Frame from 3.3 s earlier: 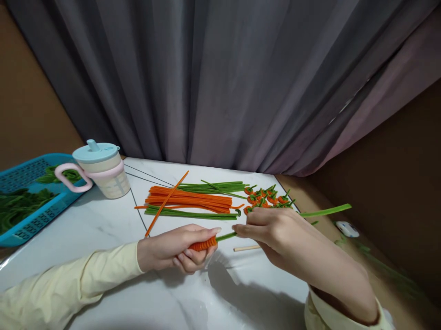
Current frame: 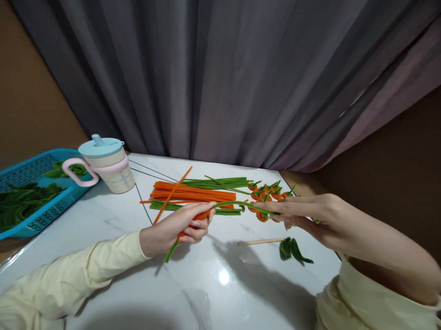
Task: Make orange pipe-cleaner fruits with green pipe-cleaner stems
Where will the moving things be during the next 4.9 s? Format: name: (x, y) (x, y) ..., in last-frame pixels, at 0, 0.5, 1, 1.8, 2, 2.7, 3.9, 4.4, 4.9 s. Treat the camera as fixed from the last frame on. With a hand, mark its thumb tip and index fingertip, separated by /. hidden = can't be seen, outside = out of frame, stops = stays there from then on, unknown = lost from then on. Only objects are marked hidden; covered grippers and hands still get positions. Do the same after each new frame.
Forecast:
orange pipe-cleaner coil: (200, 217) (201, 218) (204, 224) (205, 200) (224, 199) (229, 200) (214, 185) (231, 191) (242, 190)
green pipe cleaner: (238, 204) (233, 203) (225, 211) (235, 221) (249, 221) (258, 197) (241, 200) (260, 176) (265, 172)
left hand: (217, 202)/(207, 218) (218, 204)/(210, 221) (221, 209)/(210, 230) (222, 187)/(208, 198) (246, 190)/(225, 195) (249, 181)/(235, 200) (227, 170)/(212, 187) (239, 163)/(242, 185) (248, 181)/(242, 192)
right hand: (286, 215)/(255, 210) (253, 195)/(240, 192) (235, 207)/(232, 216) (232, 246)/(228, 246) (228, 261)/(238, 269) (245, 229)/(234, 231) (225, 237)/(217, 235) (262, 213)/(247, 219) (272, 213)/(263, 225)

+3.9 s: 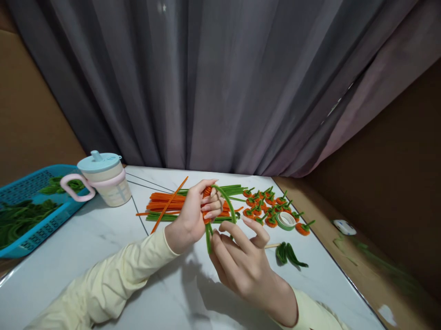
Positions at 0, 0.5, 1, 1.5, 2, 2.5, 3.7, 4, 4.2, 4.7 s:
orange pipe-cleaner coil: (206, 194) (220, 199) (231, 198) (233, 195) (232, 193) (235, 193) (232, 189) (228, 189) (229, 192) (241, 198)
green pipe cleaner: (231, 207) (247, 185) (250, 181) (252, 179) (252, 180) (250, 185) (249, 186) (249, 181) (247, 184) (257, 202)
left hand: (218, 179)/(204, 196) (227, 174)/(230, 194) (235, 190)/(231, 200) (233, 186)/(234, 198) (232, 181)/(235, 195) (235, 185)/(236, 198) (236, 190)/(231, 206) (228, 180)/(225, 198) (231, 186)/(226, 201) (245, 209)/(236, 219)
right hand: (217, 244)/(210, 242) (250, 219)/(238, 225) (258, 218)/(251, 230) (255, 215)/(247, 221) (256, 219)/(250, 229) (251, 218)/(244, 224) (246, 215)/(239, 224) (254, 209)/(243, 214) (249, 213)/(238, 221) (258, 206)/(253, 198)

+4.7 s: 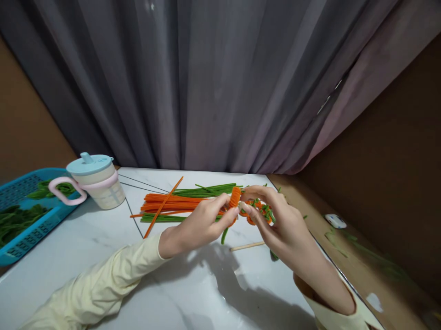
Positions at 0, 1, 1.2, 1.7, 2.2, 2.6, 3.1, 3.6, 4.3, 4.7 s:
orange pipe-cleaner coil: (234, 197) (232, 204) (237, 200) (232, 201) (229, 212) (231, 215) (233, 222) (232, 223) (232, 235) (223, 245)
green pipe cleaner: (249, 200) (249, 194) (253, 194) (247, 204) (245, 214) (241, 208) (236, 201) (232, 201) (228, 214) (214, 226)
left hand: (238, 207)/(230, 217) (243, 218)/(232, 220) (235, 210)/(236, 219) (226, 207)/(222, 219) (235, 224)/(238, 212) (232, 221)/(235, 219) (230, 231)/(237, 215) (228, 227)/(233, 220) (229, 224)/(233, 211) (219, 243)/(218, 240)
right hand: (250, 204)/(245, 197) (243, 204)/(244, 192) (244, 204)/(250, 191) (256, 195)/(257, 188) (242, 216)/(239, 218) (244, 218)/(236, 219) (253, 216)/(246, 226) (246, 221)/(232, 222) (243, 229)/(238, 242) (239, 237)/(225, 238)

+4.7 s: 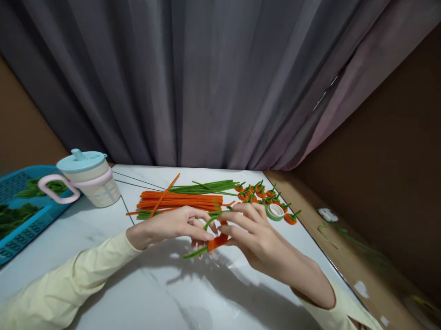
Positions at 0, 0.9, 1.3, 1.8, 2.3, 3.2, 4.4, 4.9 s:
orange pipe-cleaner coil: (219, 240) (222, 257) (222, 249) (207, 226) (210, 228) (195, 219) (203, 233) (209, 223)
green pipe cleaner: (210, 221) (216, 277) (214, 267) (207, 244) (209, 247) (207, 221) (213, 229) (218, 217)
left hand: (216, 238)/(215, 235) (220, 261)/(222, 262) (214, 252)/(214, 266) (199, 230)/(195, 244) (193, 229)/(194, 239) (194, 217)/(200, 223) (210, 218)/(218, 227) (209, 217)/(218, 208)
right hand: (235, 231)/(222, 233) (227, 264)/(219, 249) (225, 254)/(220, 250) (214, 235)/(214, 244) (223, 239)/(225, 250) (220, 234)/(230, 251) (222, 226)/(219, 234) (227, 219)/(229, 232)

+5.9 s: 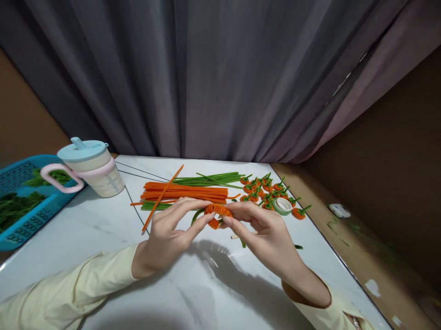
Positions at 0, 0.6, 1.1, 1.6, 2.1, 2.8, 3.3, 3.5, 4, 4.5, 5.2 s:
orange pipe-cleaner coil: (216, 213) (218, 220) (218, 225) (218, 227) (217, 226) (209, 232) (211, 233) (211, 237) (208, 236) (205, 243) (211, 231)
green pipe cleaner: (222, 223) (197, 222) (196, 226) (199, 226) (219, 227) (218, 225) (220, 225) (220, 227) (218, 228) (219, 239) (225, 228)
left hand: (209, 214)/(211, 207) (210, 222)/(214, 213) (210, 227)/(220, 221) (211, 228)/(217, 223) (220, 220)/(220, 208) (220, 218)/(221, 228) (221, 221)/(221, 233) (222, 222)/(220, 237) (219, 222)/(217, 236) (220, 226)/(219, 238) (225, 224)/(224, 227)
right hand: (226, 218)/(223, 211) (225, 223)/(217, 214) (224, 227)/(216, 218) (224, 227)/(217, 221) (225, 225)/(213, 218) (229, 221)/(229, 232) (233, 220)/(231, 233) (229, 222)/(227, 235) (238, 224)/(229, 235) (239, 229)/(232, 241) (226, 214)/(227, 216)

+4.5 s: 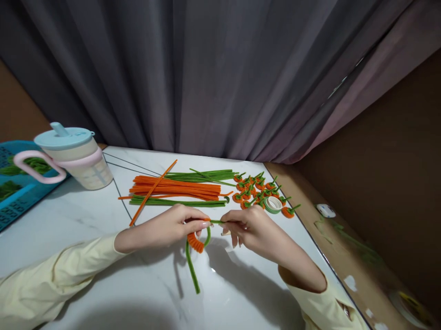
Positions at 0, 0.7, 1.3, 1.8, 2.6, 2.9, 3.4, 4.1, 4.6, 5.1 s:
orange pipe-cleaner coil: (194, 239) (201, 227) (201, 209) (201, 205) (209, 239) (207, 237) (209, 235) (215, 235) (210, 236) (219, 233)
green pipe cleaner: (209, 235) (215, 224) (215, 208) (213, 202) (212, 248) (212, 254) (207, 253) (210, 246) (206, 247) (218, 243)
left hand: (210, 222)/(209, 234) (215, 220)/(214, 223) (212, 217)/(205, 214) (210, 211)/(191, 206) (208, 237)/(215, 244) (209, 229)/(209, 224) (207, 231)/(204, 225) (200, 228)/(193, 223) (202, 226)/(200, 236) (192, 227)/(189, 237)
right hand: (229, 225)/(222, 237) (217, 210)/(218, 212) (212, 230)/(214, 245) (216, 232)/(220, 250) (218, 238)/(210, 222) (217, 233)/(207, 236) (212, 236)/(206, 238) (209, 235)/(212, 246) (213, 235)/(204, 237) (213, 233)/(211, 234)

